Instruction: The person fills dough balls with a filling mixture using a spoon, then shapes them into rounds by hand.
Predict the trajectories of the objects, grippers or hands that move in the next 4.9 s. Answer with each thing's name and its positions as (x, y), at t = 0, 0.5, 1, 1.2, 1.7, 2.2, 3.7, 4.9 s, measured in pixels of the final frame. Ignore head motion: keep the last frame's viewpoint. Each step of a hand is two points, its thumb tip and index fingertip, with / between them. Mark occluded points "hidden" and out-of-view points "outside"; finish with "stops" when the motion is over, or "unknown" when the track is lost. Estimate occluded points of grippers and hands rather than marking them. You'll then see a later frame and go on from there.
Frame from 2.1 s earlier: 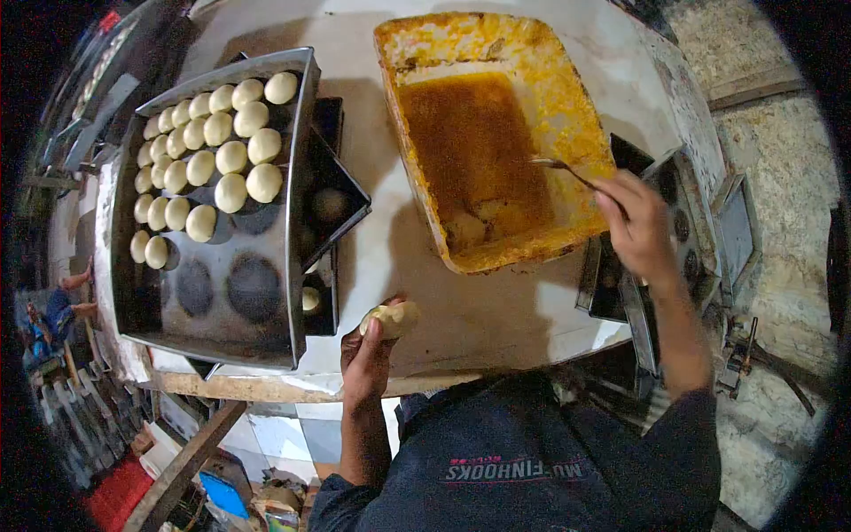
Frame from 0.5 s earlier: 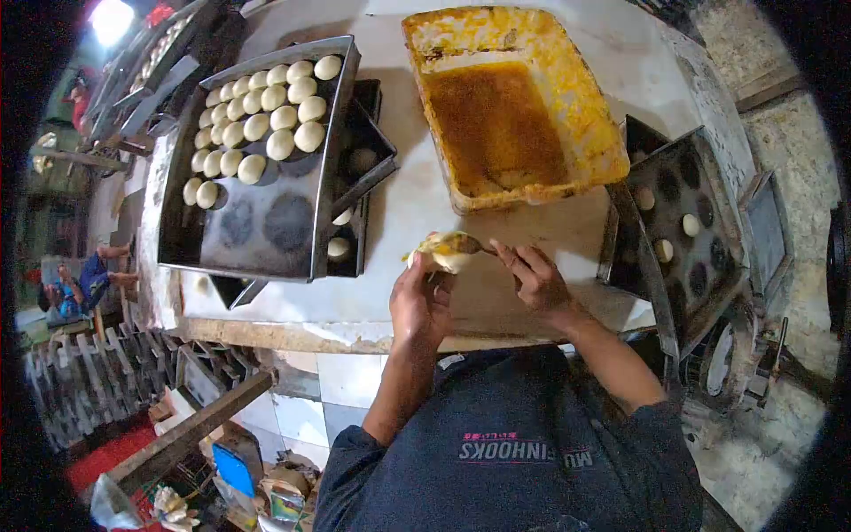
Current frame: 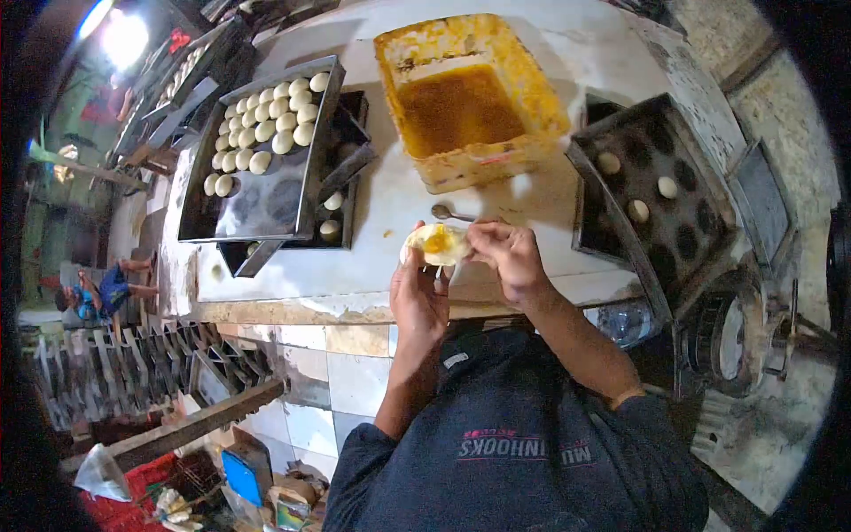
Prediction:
pale dough ball: (436, 245) (464, 361) (384, 372) (343, 364) (431, 317) (608, 238) (635, 143) (635, 143)
pale dough ball: (259, 162) (259, 162) (259, 162) (259, 162) (259, 162) hidden (392, 217) (436, 253)
left hand: (409, 248)/(420, 226) (491, 398)/(487, 348) (397, 381)/(354, 362) (321, 391)/(323, 351) (489, 351)/(422, 226) (635, 235)/(629, 231) (402, 243)/(355, 176) (419, 251)/(437, 247)
right hand: (474, 233)/(461, 234) (534, 387)/(539, 382) (378, 424)/(372, 403) (323, 397)/(313, 383) (467, 331)/(465, 306) (650, 224)/(653, 200) (460, 258)/(452, 247) (477, 217)/(480, 208)

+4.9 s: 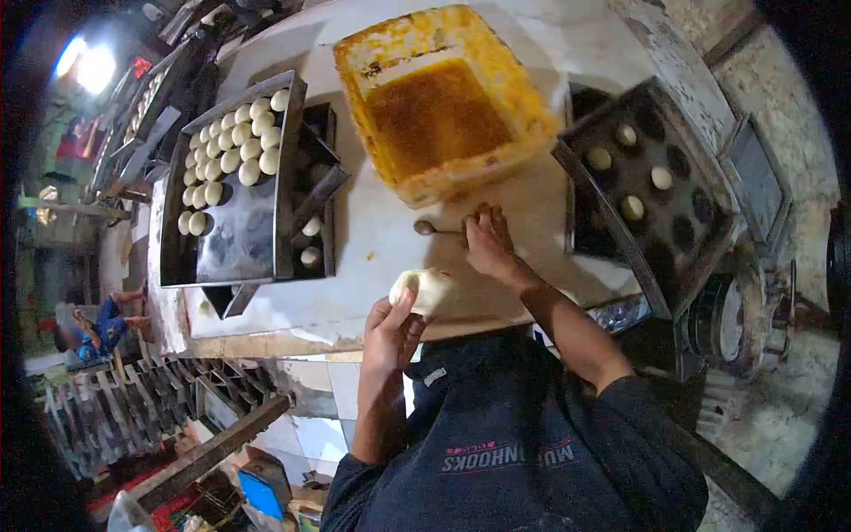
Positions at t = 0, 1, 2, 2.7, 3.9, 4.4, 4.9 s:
metal spoon: (445, 231) hidden (461, 153) (443, 228) (450, 240) stops
pale dough ball: (423, 289) (353, 239) (337, 202) (373, 252) (382, 440) (368, 389) (621, 243)
left hand: (404, 292)/(423, 281) (340, 238)/(350, 229) (320, 207)/(338, 189) (353, 258)/(365, 246) (416, 447)/(362, 402) (413, 433)/(335, 326) (629, 243)/(625, 232)
right hand: (463, 233)/(465, 222) (508, 143)/(510, 144) (473, 140)/(477, 145) (472, 247)/(455, 226) (406, 459)/(396, 442) (405, 409)/(386, 395) (652, 250)/(649, 224)

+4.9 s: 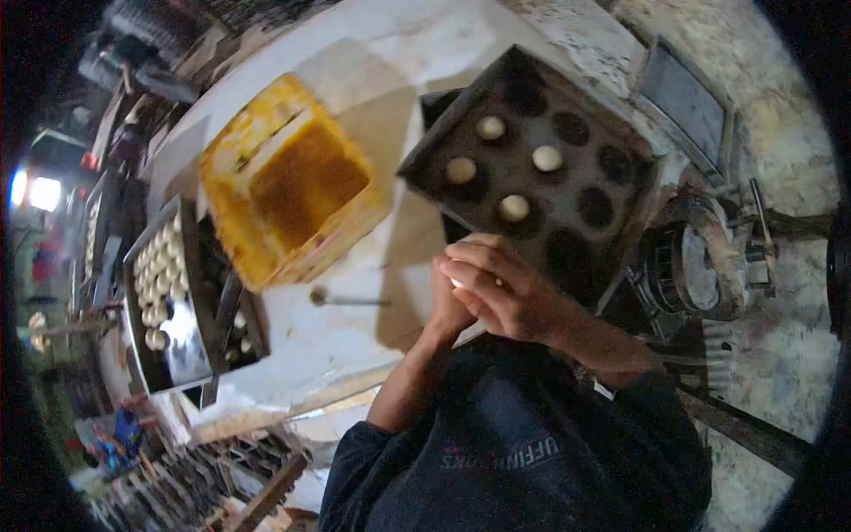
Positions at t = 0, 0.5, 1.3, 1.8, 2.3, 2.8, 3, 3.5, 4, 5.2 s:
metal spoon: (347, 301) (347, 301) (347, 301) (347, 301) (347, 301) (341, 301) (310, 284) (317, 253) (323, 226) (356, 293)
pale dough ball: (459, 279) (562, 125) (570, 126) stops
pale dough ball: hidden hidden (158, 314) (360, 428) (377, 388) (260, 349) (259, 335) (269, 336) (253, 333) (319, 414)
left hand: (484, 267)/(480, 255) (447, 289)/(421, 238) (163, 316)/(162, 318) (366, 445)/(342, 412) (374, 399)/(386, 383) (241, 357)/(258, 339) (240, 339)/(256, 324) (246, 336)/(265, 324) (231, 338)/(244, 314) (329, 453)/(296, 413)
right hand: (466, 293)/(454, 265) (555, 140)/(560, 116) (284, 348)/(282, 336) (377, 465)/(356, 430) (382, 367)/(375, 358) (350, 301)/(348, 287) (312, 280)/(305, 269) (343, 188)/(350, 186) (314, 219)/(324, 218) (335, 440)/(327, 421)

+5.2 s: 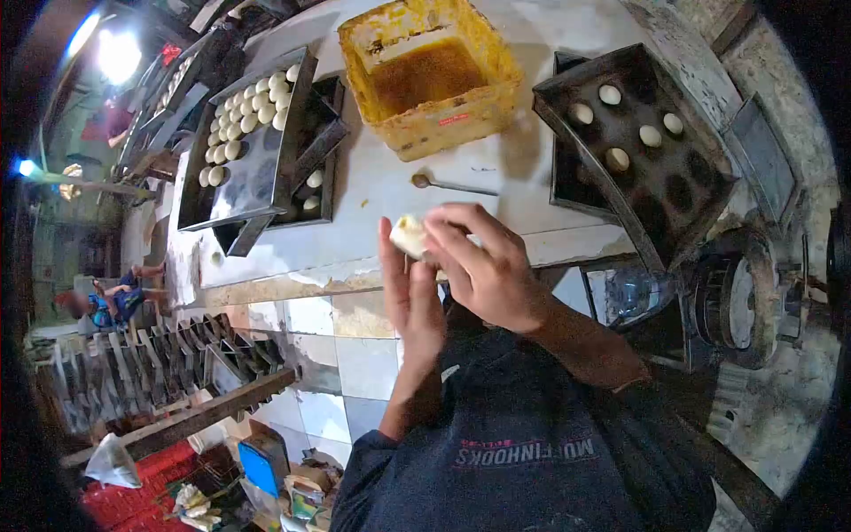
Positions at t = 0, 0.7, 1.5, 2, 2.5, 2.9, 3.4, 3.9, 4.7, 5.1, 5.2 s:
metal spoon: (451, 186) (451, 186) (451, 186) (451, 186) (451, 186) (451, 186) (451, 186) (451, 186) (430, 89) (423, 98) (421, 101)
pale dough ball: (411, 235) (299, 306) (575, 231) (621, 215) (654, 203) stops
pale dough ball: (281, 120) (281, 120) hidden hidden (281, 119) (312, 152) (516, 258) (445, 242) (353, 173) (345, 180) (344, 171)
left hand: (416, 268)/(388, 221) (251, 319)/(273, 286) (599, 229)/(591, 227) (591, 210)/(588, 177) (279, 116)/(272, 132) (315, 169)/(273, 116) (526, 272)/(496, 203) (442, 236)/(459, 237) (335, 168)/(353, 169) (329, 180)/(348, 178) (328, 172)/(345, 168)
right hand: (431, 253)/(435, 226) (275, 306)/(266, 273) (613, 216)/(612, 188) (658, 223)/(648, 183) (521, 126)/(528, 112) (348, 166)/(351, 166) (536, 249)/(527, 227) (453, 197)/(442, 192) (441, 75)/(432, 72) (448, 118)/(453, 119) (451, 119)/(457, 119)

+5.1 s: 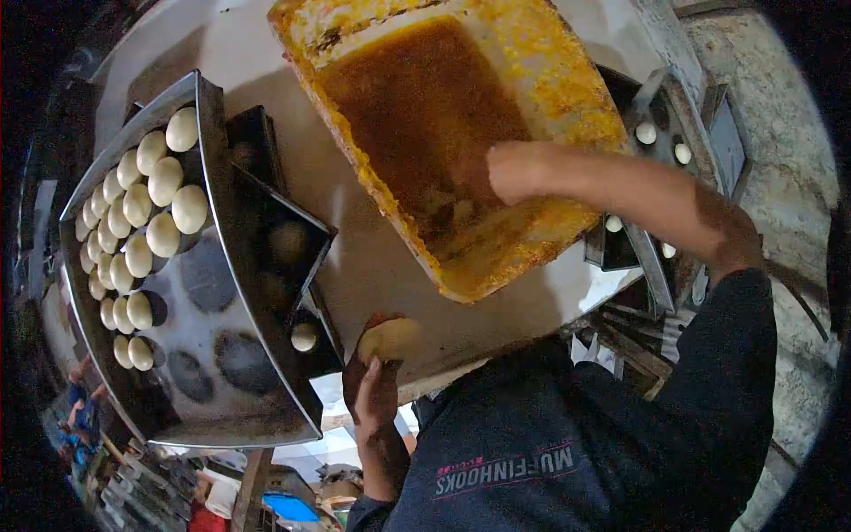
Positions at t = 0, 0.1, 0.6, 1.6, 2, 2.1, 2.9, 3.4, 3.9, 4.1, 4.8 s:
metal spoon: (500, 194) (499, 200) (492, 233) (462, 250) (474, 262) stops
pale dough ball: (388, 339) (391, 337) (404, 361) (406, 360) (542, 405) (587, 427) outside (590, 523) (697, 253) (707, 163) (663, 106)
left hand: (374, 358)/(376, 320) (378, 359)/(376, 317) (390, 381)/(385, 327) (383, 377)/(384, 339) (545, 400)/(510, 387) (575, 416)/(548, 415) outside/(532, 529) (620, 507)/(606, 497) (684, 254)/(678, 244) (705, 256)/(693, 211) (147, 326)/(136, 337)
right hand: (495, 187)/(494, 181) (509, 198)/(510, 191) (530, 226)/(518, 218) (498, 264)/(484, 249) (561, 415)/(563, 391) (596, 438)/(603, 426) outside (601, 499)/(602, 504) (716, 267)/(715, 252) (715, 153)/(703, 150) (717, 220)/(721, 195)

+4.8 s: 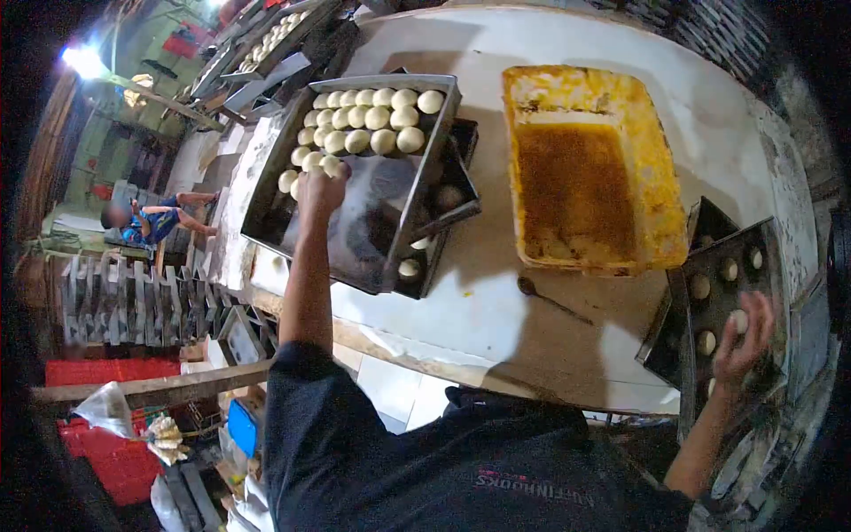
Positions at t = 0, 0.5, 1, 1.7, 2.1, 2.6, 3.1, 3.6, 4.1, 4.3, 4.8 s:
metal spoon: (552, 301) (552, 301) (552, 301) (545, 298) (585, 306) (580, 278) (573, 246) (537, 285) (534, 300) stops
pale dough ball: (330, 166) (380, 200) (616, 478) (512, 365) (460, 290) (463, 283) (479, 264) (469, 283) (520, 349) (559, 389) (534, 498)
left hand: (342, 167)/(324, 170) (390, 227)/(352, 193) (606, 494)/(620, 467) (501, 362)/(524, 357) (448, 286)/(465, 273) (455, 275)/(469, 265) (464, 256)/(483, 242) (454, 281)/(470, 271) (501, 360)/(516, 336) (565, 417)/(550, 379) (532, 521)/(553, 491)
right hand: (742, 315)/(752, 295) (570, 371)/(571, 343) (612, 511)/(636, 489) (562, 325)/(562, 313) (603, 309)/(594, 285) (584, 233)/(586, 234) (590, 252)/(589, 254) (557, 316)/(551, 289) (560, 363)/(553, 355) (581, 421)/(583, 405) outside

